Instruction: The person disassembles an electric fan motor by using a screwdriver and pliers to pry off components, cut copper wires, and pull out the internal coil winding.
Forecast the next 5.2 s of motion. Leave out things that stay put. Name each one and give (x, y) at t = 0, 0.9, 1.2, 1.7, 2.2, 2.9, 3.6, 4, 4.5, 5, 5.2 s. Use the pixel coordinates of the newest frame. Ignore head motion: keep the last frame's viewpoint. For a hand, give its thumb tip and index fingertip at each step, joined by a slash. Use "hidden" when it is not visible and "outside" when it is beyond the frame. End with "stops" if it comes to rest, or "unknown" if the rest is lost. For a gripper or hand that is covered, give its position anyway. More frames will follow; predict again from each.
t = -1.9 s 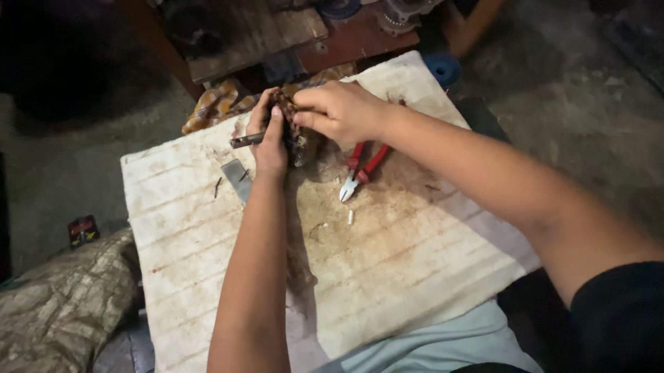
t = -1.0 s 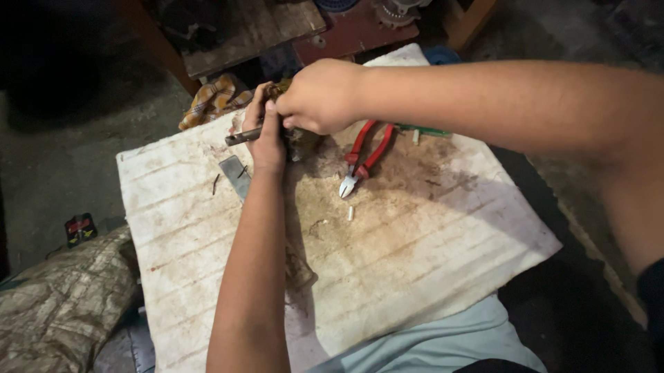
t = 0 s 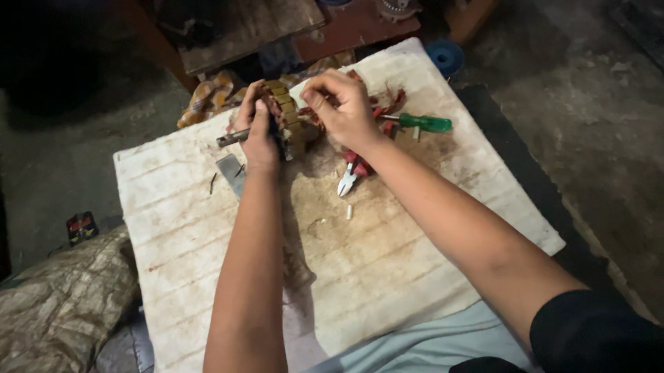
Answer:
bundle of copper winding wire: (310, 112) (309, 114) (309, 112) (309, 111) (309, 109) (312, 114) (287, 106) (298, 83) (313, 51) (330, 16) (344, 106)
right hand: (308, 94)/(313, 96) (305, 108)/(309, 110) (286, 128)/(281, 74) (282, 120)/(288, 87) (321, 98)/(305, 91) (329, 91)/(317, 99) (279, 95)/(294, 114) (279, 109)/(292, 117) (322, 109)/(328, 100) (348, 5)/(334, 13) (339, 95)/(333, 72)

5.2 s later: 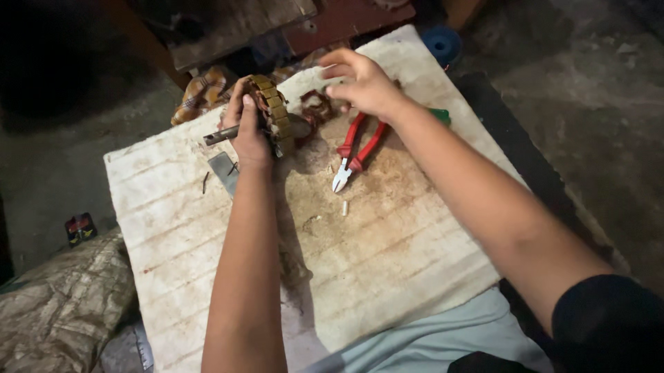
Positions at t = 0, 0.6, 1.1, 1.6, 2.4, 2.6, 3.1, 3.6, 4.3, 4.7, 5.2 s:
round fan motor stator with shaft: (271, 116) (274, 115) (285, 120) (278, 125) stops
red-handled cutting pliers: (353, 156) (349, 155) (360, 88) (362, 91) (344, 156) (335, 161) (331, 155) (333, 154) (339, 150) (338, 146) (327, 142)
left hand: (247, 98)/(248, 80) (252, 96)/(251, 78) (281, 95)/(276, 75) (289, 116)/(260, 91) (278, 115)/(260, 95) (277, 116)/(259, 99) (281, 121)/(257, 98) (283, 121)/(257, 99) (282, 124)/(259, 99) (279, 120)/(256, 99) (276, 120)/(255, 100)
right hand: (328, 91)/(322, 67) (371, 160)/(339, 146) (356, 95)/(351, 83) (360, 116)/(349, 90) (372, 159)/(355, 171) (376, 160)/(355, 175) (366, 150)/(352, 168) (345, 157)/(358, 174) (364, 179)/(378, 164) (376, 163)/(359, 135) (378, 148)/(354, 158)

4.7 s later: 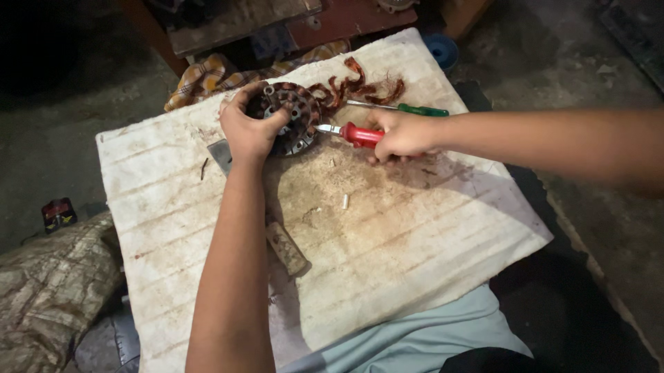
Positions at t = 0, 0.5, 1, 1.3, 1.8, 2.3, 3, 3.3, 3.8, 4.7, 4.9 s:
right hand: (380, 159)/(364, 131) (385, 144)/(360, 153) (365, 145)/(372, 149) (352, 151)/(353, 144) (367, 167)/(376, 154) (375, 154)/(360, 128) (368, 148)/(350, 149) (349, 159)/(363, 156) (355, 162)/(375, 163) (361, 152)/(368, 154) (368, 148)/(373, 148)

